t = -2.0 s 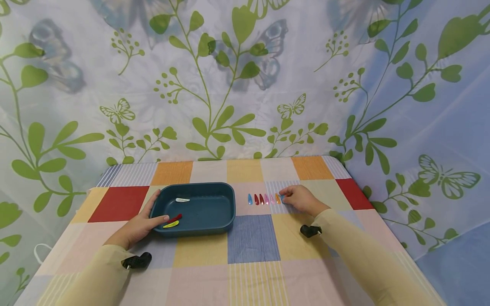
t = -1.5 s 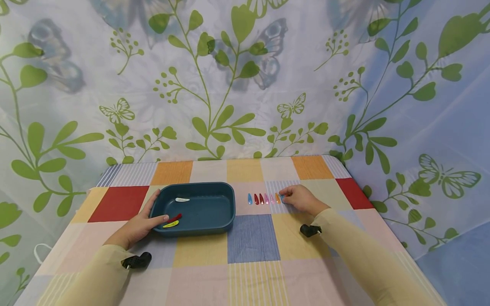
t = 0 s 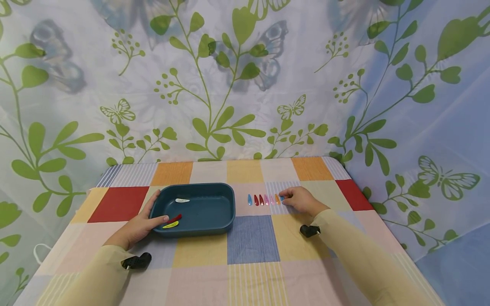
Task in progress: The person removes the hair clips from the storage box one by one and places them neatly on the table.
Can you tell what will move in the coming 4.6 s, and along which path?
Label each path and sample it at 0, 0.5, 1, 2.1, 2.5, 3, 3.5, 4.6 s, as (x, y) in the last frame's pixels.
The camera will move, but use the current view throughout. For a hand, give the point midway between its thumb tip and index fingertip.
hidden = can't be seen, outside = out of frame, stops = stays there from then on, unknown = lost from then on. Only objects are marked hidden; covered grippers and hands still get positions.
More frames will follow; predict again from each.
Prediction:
right hand: (285, 200) (285, 200) (285, 200) (286, 199) (283, 186) (242, 176) (198, 192) (173, 222)

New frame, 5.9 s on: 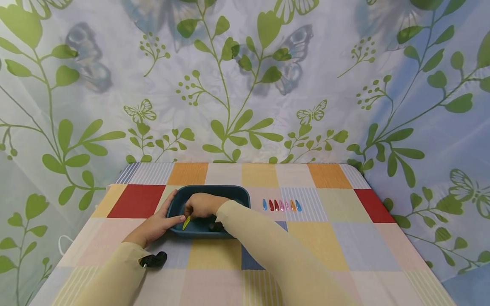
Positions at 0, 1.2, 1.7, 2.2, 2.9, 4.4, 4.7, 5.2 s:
red hair clip: hidden hidden hidden hidden (211, 199) (277, 185) (291, 186) (307, 195)
yellow hair clip: (187, 222) (193, 216) stops
right hand: (191, 220) (202, 214) (205, 214) (207, 213) (213, 203) (279, 186) (292, 188) (310, 195)

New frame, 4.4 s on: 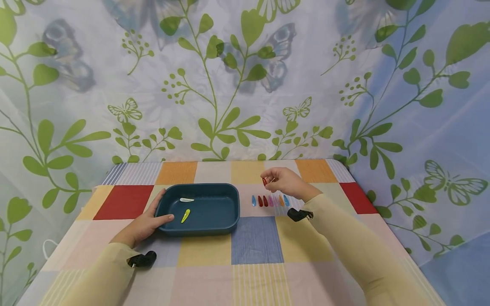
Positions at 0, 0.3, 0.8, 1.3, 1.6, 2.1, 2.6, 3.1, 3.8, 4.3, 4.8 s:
red hair clip: (265, 181) (279, 182) (295, 190) (294, 198) stops
right hand: (266, 182) (280, 183) (297, 190) (297, 199) stops

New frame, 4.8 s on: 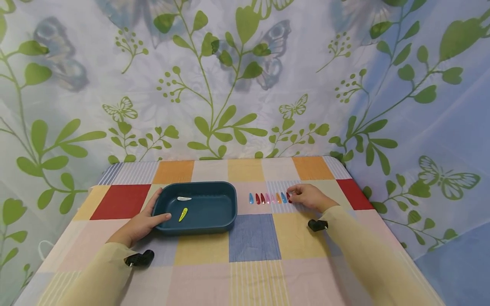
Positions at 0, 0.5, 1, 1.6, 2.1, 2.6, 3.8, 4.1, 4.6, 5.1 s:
right hand: (293, 196) (271, 177) (220, 178) (190, 192) (185, 200) (185, 203) (189, 211) (189, 211) (189, 213) (191, 208)

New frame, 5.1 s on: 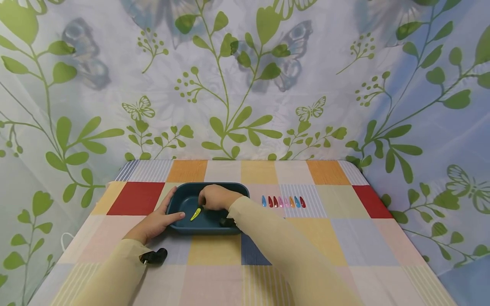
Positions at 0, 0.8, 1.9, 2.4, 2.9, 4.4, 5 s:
white hair clip: hidden (213, 191) (281, 176) (302, 183) (308, 194) (309, 200) (309, 201)
right hand: (205, 208) (215, 191) (281, 175) (302, 183) (311, 194) (312, 201) (312, 202)

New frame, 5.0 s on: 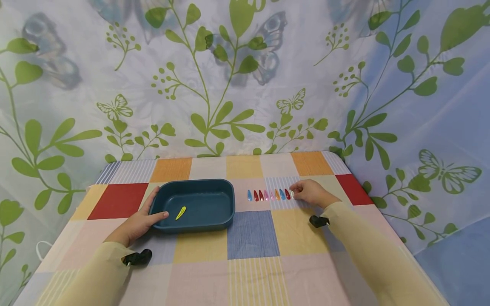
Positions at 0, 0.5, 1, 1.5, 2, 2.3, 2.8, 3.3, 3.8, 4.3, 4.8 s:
right hand: (296, 194) (295, 195) (295, 195) (295, 195) (295, 195) (295, 195) (291, 180) (233, 175) (190, 196) (182, 212) (183, 216)

